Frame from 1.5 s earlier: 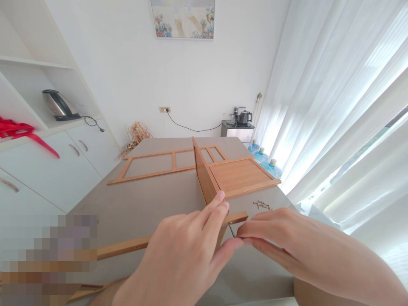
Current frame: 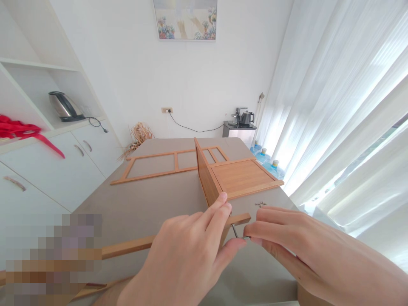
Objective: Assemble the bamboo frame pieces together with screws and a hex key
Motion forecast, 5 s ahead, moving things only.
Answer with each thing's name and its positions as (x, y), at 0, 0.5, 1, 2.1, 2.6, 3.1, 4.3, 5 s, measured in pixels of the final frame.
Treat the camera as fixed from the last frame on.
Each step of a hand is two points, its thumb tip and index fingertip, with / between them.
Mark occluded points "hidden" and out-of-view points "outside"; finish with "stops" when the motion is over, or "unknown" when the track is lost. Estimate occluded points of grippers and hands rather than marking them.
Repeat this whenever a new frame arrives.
right hand: (265, 238)/(264, 259) (260, 237)/(263, 260) (256, 237)/(264, 256) (257, 239)/(254, 257) (261, 237)/(251, 252) (259, 236)/(258, 257) (257, 236)/(262, 258) (261, 237)/(268, 258)

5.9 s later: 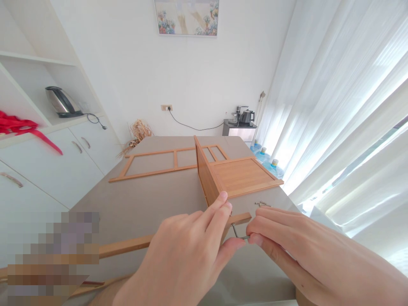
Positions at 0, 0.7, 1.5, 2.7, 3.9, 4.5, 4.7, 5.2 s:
right hand: (259, 238)/(261, 259) (253, 229)/(257, 248) (255, 234)/(259, 253) (256, 238)/(251, 251) (248, 233)/(244, 244) (251, 238)/(250, 249) (252, 238)/(254, 255) (251, 241)/(249, 254)

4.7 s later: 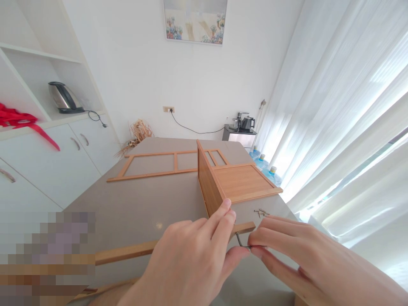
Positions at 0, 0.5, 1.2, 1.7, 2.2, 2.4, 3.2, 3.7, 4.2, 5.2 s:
right hand: (259, 249)/(260, 266) (258, 252)/(255, 265) (260, 251)/(252, 260) (260, 250)/(258, 265) (253, 249)/(256, 270) (253, 248)/(253, 269) (262, 250)/(258, 266) (261, 250)/(256, 265) (252, 250)/(259, 271) (250, 249)/(260, 273)

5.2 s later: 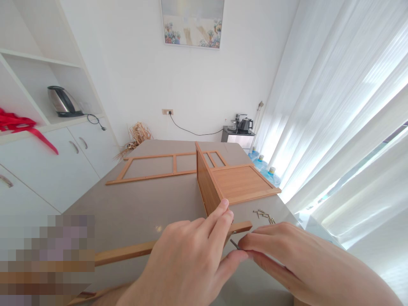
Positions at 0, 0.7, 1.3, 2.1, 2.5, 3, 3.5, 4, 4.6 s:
left hand: (241, 247)/(231, 212) (241, 248)/(234, 210) (236, 243)/(232, 212) (236, 241)/(232, 211) (237, 243)/(232, 211) (241, 250)/(233, 212) (243, 248)/(234, 210) (241, 245)/(234, 210) (238, 242)/(232, 211)
right hand: (247, 248)/(257, 271) (260, 251)/(257, 267) (258, 247)/(253, 259) (254, 246)/(259, 268) (250, 248)/(257, 268) (260, 254)/(254, 268) (262, 253)/(250, 266) (263, 243)/(249, 256) (256, 246)/(255, 265)

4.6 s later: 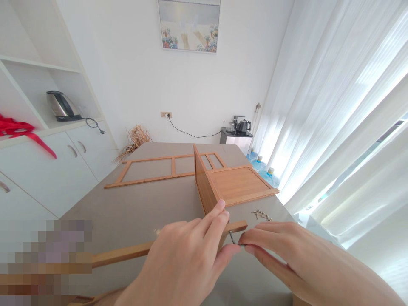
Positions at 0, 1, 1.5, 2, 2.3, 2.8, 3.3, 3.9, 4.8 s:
left hand: (233, 241)/(228, 211) (236, 246)/(228, 212) (235, 245)/(228, 211) (236, 244)/(228, 210) (236, 241)/(228, 210) (235, 242)/(228, 211) (238, 248)/(229, 211) (236, 245)/(227, 212) (235, 243)/(227, 211)

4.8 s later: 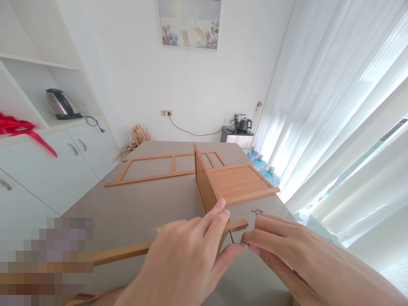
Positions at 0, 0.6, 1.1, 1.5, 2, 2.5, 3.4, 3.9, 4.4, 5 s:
L-shaped metal hex key: (235, 243) (233, 242) (234, 240) (234, 247) (254, 260) (237, 248) (237, 245) stops
left hand: (235, 242)/(228, 210) (235, 241)/(226, 211) (235, 241)/(226, 212) (239, 252)/(227, 212) (227, 252)/(224, 217) (227, 251)/(224, 218) (234, 245)/(228, 217) (233, 243)/(228, 217) (214, 230)/(226, 211) (227, 241)/(229, 215)
right hand: (257, 242)/(253, 264) (246, 245)/(258, 267) (247, 249)/(264, 269) (249, 253)/(263, 277) (273, 267)/(256, 258) (257, 251)/(240, 248) (262, 252)/(242, 246) (261, 252)/(241, 247) (265, 252)/(241, 245) (265, 250)/(245, 246)

